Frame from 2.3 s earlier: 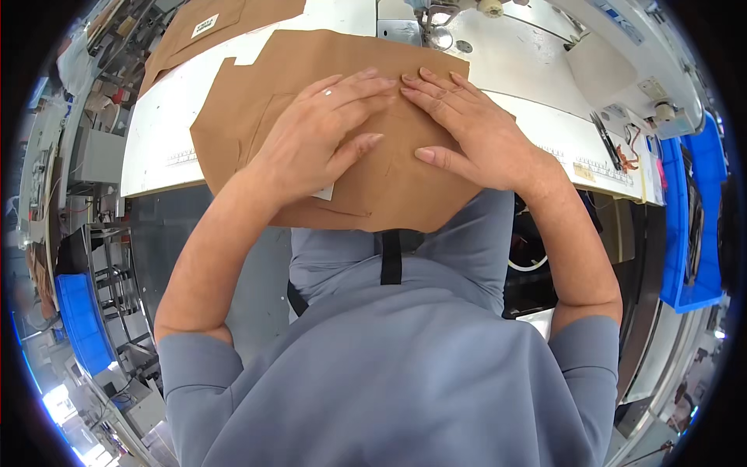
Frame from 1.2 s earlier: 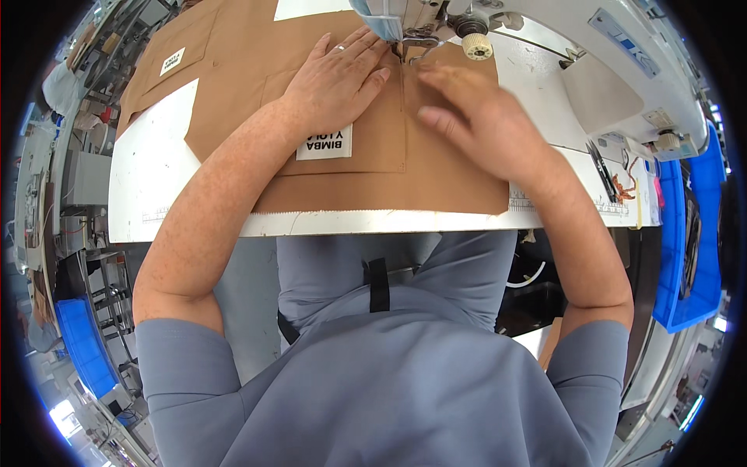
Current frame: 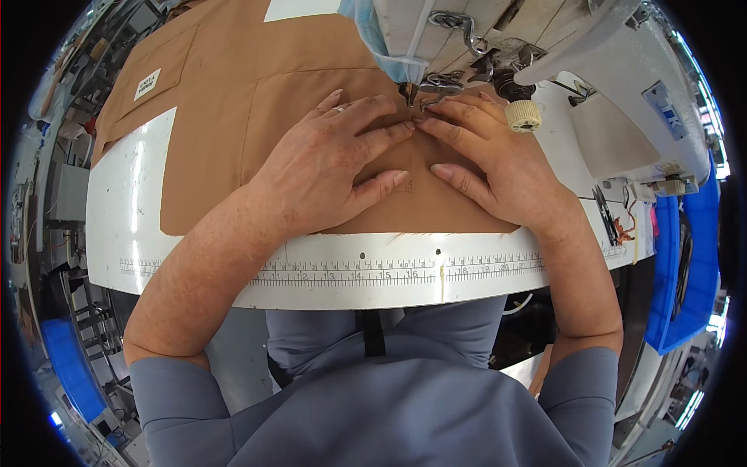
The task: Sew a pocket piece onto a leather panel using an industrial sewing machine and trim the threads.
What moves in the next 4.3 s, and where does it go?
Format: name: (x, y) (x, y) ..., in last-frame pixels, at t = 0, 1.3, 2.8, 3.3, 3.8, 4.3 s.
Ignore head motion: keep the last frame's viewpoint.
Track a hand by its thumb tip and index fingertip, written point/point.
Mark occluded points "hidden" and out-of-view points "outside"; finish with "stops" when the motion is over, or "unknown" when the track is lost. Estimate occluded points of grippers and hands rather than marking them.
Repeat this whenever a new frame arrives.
left hand: (394, 179)/(405, 129) (390, 170)/(400, 118) (393, 161)/(399, 112) stops
right hand: (440, 169)/(431, 122) (707, 157)/(700, 150) (712, 174)/(703, 162) (709, 174)/(703, 162) (711, 177)/(701, 164) (705, 178)/(697, 164)

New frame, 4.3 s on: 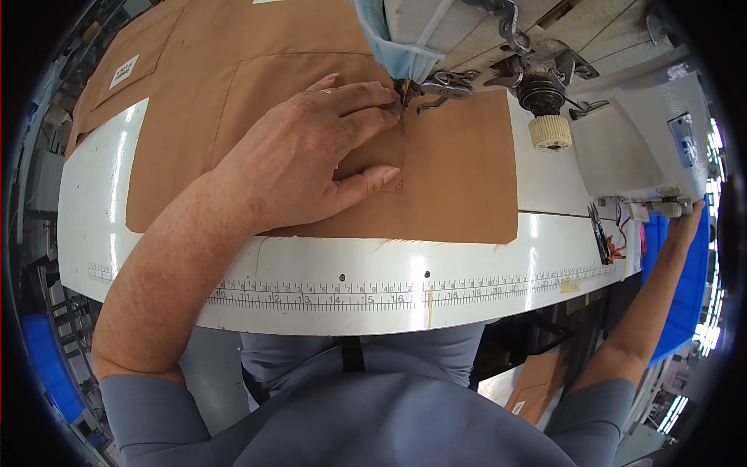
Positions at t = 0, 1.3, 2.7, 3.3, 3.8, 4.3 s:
brown panel with labeled pocket: (321, 119) (327, 116) (315, 95) (289, 92) stops
left hand: (383, 168)/(389, 113) (361, 258)/(377, 213) (392, 95)/(395, 82) (428, 80)/(388, 71) (426, 75)/(380, 75) (432, 75)/(391, 66)
right hand: (696, 197)/(688, 183) (551, 202)/(558, 184) (435, 221)/(455, 218) (411, 119)/(417, 106) (424, 115)/(427, 108) (407, 114)/(418, 105)

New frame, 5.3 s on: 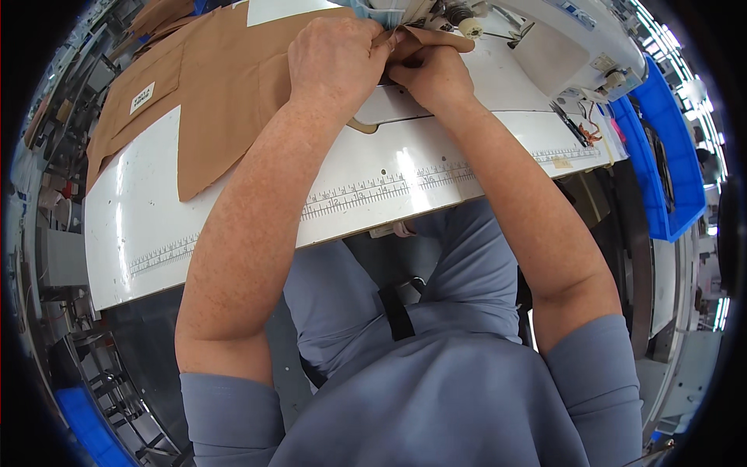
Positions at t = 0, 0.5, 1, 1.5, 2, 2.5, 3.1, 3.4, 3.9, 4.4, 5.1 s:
brown panel with labeled pocket: (296, 74) (297, 74) (298, 74) (299, 75) (299, 76) (303, 76) (308, 77) (329, 87) stops
left hand: (391, 40)/(373, 44) (388, 41)/(370, 43) (400, 36)/(372, 42) (399, 39)/(370, 43) (397, 38)/(366, 44) (403, 44)/(375, 47) (393, 63)/(381, 58) (403, 136)/(393, 116) (386, 120)/(383, 81) (391, 120)/(385, 77) (395, 143)/(397, 101)
right hand: (391, 75)/(399, 69) (398, 72)/(401, 66) (387, 75)/(397, 68) (385, 75)/(395, 68) (390, 79)/(398, 72) (384, 73)/(396, 69) (400, 77)/(409, 69) (463, 61)/(454, 51) (440, 120)/(435, 94) (446, 89)/(470, 85) (439, 75)/(443, 66)

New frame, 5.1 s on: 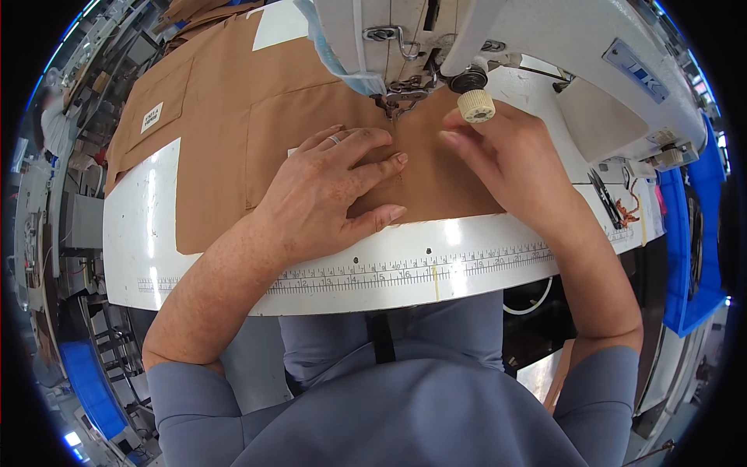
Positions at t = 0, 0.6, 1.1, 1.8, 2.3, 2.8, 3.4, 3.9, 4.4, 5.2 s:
left hand: (389, 211)/(399, 160) (392, 219)/(400, 167) (388, 221)/(396, 174) (384, 223)/(396, 175) (382, 223)/(395, 175) (384, 223)/(396, 175) (390, 222)/(400, 169) (391, 225)/(400, 170) (391, 228)/(398, 175) (385, 227)/(394, 175)
right hand: (451, 136)/(460, 121) (421, 121)/(433, 122) (451, 107)/(481, 105) (459, 95)/(470, 102) (458, 94)/(469, 99) (459, 95)/(483, 105) (473, 92)/(471, 88) (481, 68)/(468, 89) (461, 96)/(487, 98) (460, 101)/(478, 106)

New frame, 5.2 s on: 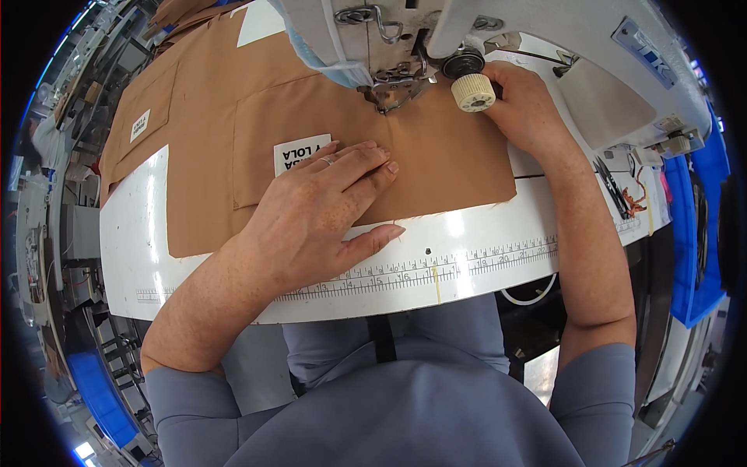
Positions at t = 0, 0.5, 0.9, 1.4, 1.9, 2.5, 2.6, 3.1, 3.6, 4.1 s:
brown panel with labeled pocket: (315, 125) (314, 120) (314, 114) (314, 109) (314, 109) (313, 103) (312, 100) (312, 94) (313, 88) (312, 86)
left hand: (381, 226)/(388, 171) (381, 220)/(386, 163) (380, 214)/(387, 157) (380, 206)/(386, 152) (387, 216)/(389, 159) (381, 211)/(383, 150) (381, 208)/(382, 147) (382, 198)/(380, 137) (379, 192)/(378, 130) (380, 196)/(379, 136)
right hand: (456, 89)/(475, 93) (453, 81)/(474, 83) (452, 78)/(476, 80) (459, 76)/(485, 87) (469, 100)/(501, 112) (465, 90)/(493, 102) (464, 89)/(492, 100) (463, 80)/(489, 93) (461, 73)/(482, 82) (461, 94)/(494, 105)

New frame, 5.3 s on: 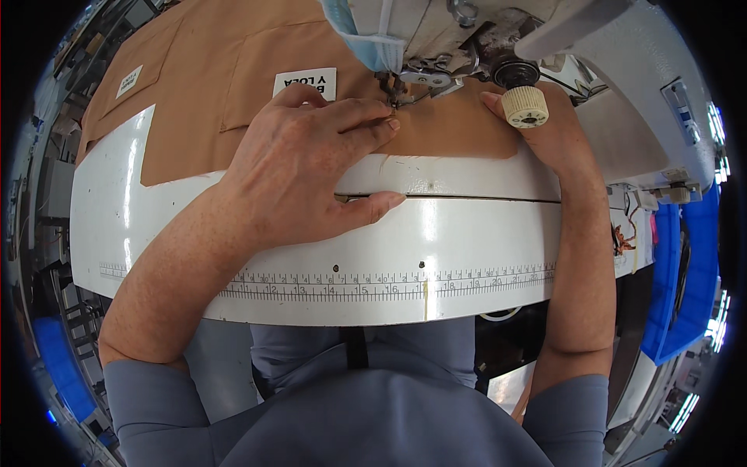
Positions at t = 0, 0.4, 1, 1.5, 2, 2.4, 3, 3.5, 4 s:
right hand: (483, 98)/(504, 117) (483, 96)/(503, 114) (476, 110)/(502, 117) (460, 128)/(465, 116) (484, 99)/(492, 103) (504, 88)/(491, 88) (510, 63)/(487, 90) (485, 84)/(483, 89) (477, 89)/(476, 92)

